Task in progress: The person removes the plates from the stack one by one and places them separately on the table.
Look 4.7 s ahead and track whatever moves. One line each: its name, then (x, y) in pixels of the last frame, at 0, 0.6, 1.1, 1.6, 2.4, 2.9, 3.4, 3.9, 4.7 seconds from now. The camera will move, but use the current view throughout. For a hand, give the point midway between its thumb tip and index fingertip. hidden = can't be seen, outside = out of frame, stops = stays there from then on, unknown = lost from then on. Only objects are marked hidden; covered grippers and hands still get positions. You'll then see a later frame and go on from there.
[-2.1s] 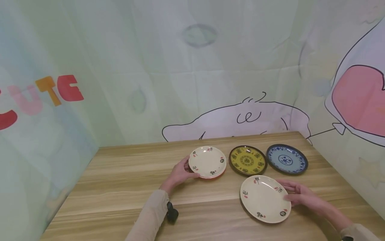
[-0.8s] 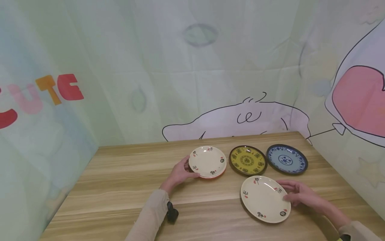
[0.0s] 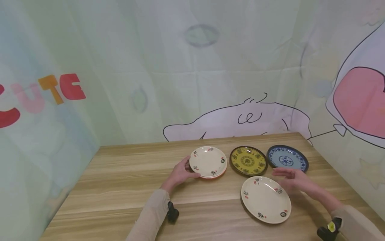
right hand: (267, 175) (241, 163) (228, 160) (221, 160) (217, 162) stops

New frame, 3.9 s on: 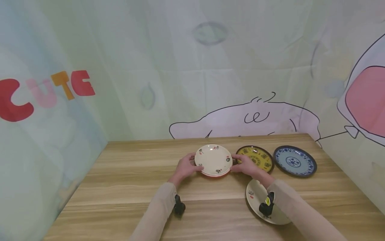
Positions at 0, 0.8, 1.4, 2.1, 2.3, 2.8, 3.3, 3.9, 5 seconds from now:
cream plate with floral rim: (214, 160) (213, 161) (212, 161) (211, 162) (211, 162) (210, 162) (209, 161) (203, 158) (178, 156)
left hand: (193, 159) (190, 159) (189, 159) (186, 158) (186, 158) (185, 159) (183, 158) (179, 156) (155, 155)

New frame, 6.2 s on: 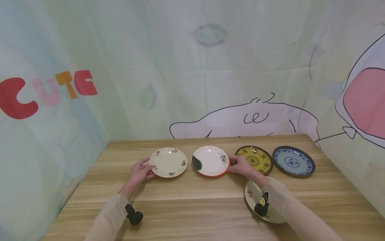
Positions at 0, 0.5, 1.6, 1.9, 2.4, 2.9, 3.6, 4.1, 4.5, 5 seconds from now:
left hand: (145, 162) (145, 164) (149, 166) (149, 166) (149, 166) (151, 161) (173, 158) (183, 159) (186, 158) (189, 160)

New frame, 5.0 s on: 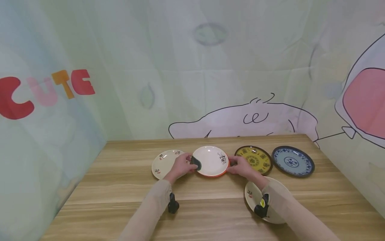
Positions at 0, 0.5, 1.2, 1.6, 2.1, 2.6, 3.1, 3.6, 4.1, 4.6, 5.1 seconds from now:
white plate with dark green patch: (210, 161) (210, 161) (209, 161) (208, 161) (206, 161) (199, 159) (191, 157) (178, 158) (172, 157) (163, 154) (149, 155)
left hand: (188, 160) (189, 160) (187, 159) (186, 159) (183, 158) (176, 157) (168, 156) (154, 157) (148, 157) (139, 156) (125, 159)

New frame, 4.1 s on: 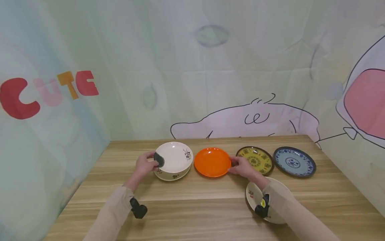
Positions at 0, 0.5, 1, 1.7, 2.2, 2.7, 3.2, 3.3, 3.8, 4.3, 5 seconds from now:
white plate with dark green patch: (174, 157) (165, 154) (151, 155) (135, 157) (131, 162) (132, 166) stops
left hand: (150, 157) (142, 156) (128, 158) (112, 162) (108, 168) (110, 172) (111, 173) (111, 173) stops

